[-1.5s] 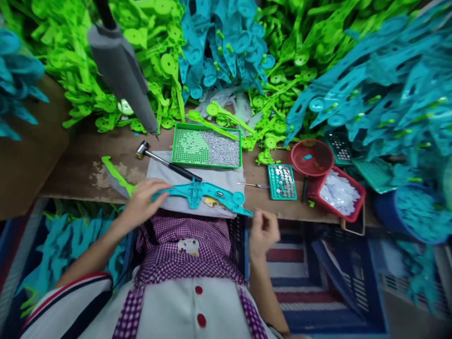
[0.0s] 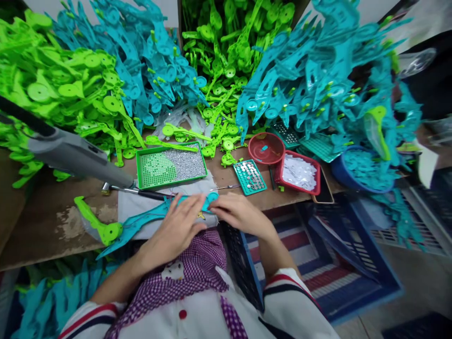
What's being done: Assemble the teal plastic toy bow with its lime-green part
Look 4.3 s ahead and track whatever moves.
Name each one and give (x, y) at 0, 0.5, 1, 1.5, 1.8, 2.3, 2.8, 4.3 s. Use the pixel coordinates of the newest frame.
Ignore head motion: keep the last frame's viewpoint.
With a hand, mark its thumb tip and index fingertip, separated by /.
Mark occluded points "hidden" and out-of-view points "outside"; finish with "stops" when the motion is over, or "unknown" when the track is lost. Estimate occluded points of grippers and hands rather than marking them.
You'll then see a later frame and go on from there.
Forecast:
teal plastic toy bow body: (165, 209) (167, 210) (165, 210) (164, 212) (162, 212) (161, 214) (155, 216) (151, 217)
lime-green plastic arm with round hub: hidden hidden (244, 132) (219, 181) (214, 178) (213, 176) (215, 175) (215, 190)
small metal screwdriver: (227, 187) (227, 187) (227, 187) (227, 187) (223, 187) (239, 184) stops
left hand: (196, 216)/(200, 196) (187, 202)/(192, 208) (195, 202)/(200, 198) (189, 201)/(195, 198) (189, 201)/(194, 198) (188, 199)/(193, 197) (181, 203)/(186, 202) (182, 202)/(184, 206)
right hand: (214, 206)/(209, 208) (209, 151)/(205, 146) (249, 142)/(245, 133) (216, 206)/(209, 202) (225, 190)/(220, 185) (209, 197)/(205, 182) (213, 198)/(204, 186) (215, 205)/(211, 212)

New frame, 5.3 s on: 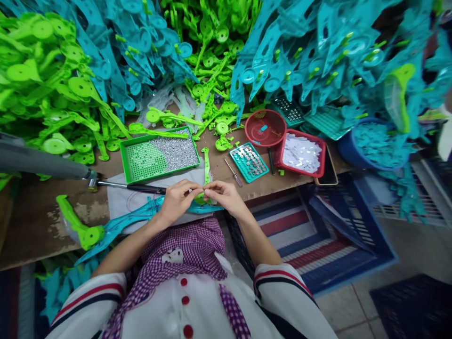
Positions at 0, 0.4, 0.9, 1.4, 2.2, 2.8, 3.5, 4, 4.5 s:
left hand: (201, 188)/(202, 191) (200, 192)/(203, 192) (199, 193)/(202, 191) (200, 190)/(201, 190) (209, 202)/(210, 191) (208, 202)/(211, 192) (202, 176)/(201, 172) (215, 178)/(215, 179) (205, 185)/(209, 180)
right hand: (204, 191)/(202, 190) (203, 189)/(203, 191) (204, 188)/(205, 192) (202, 189)/(202, 189) (211, 166)/(209, 167) stops

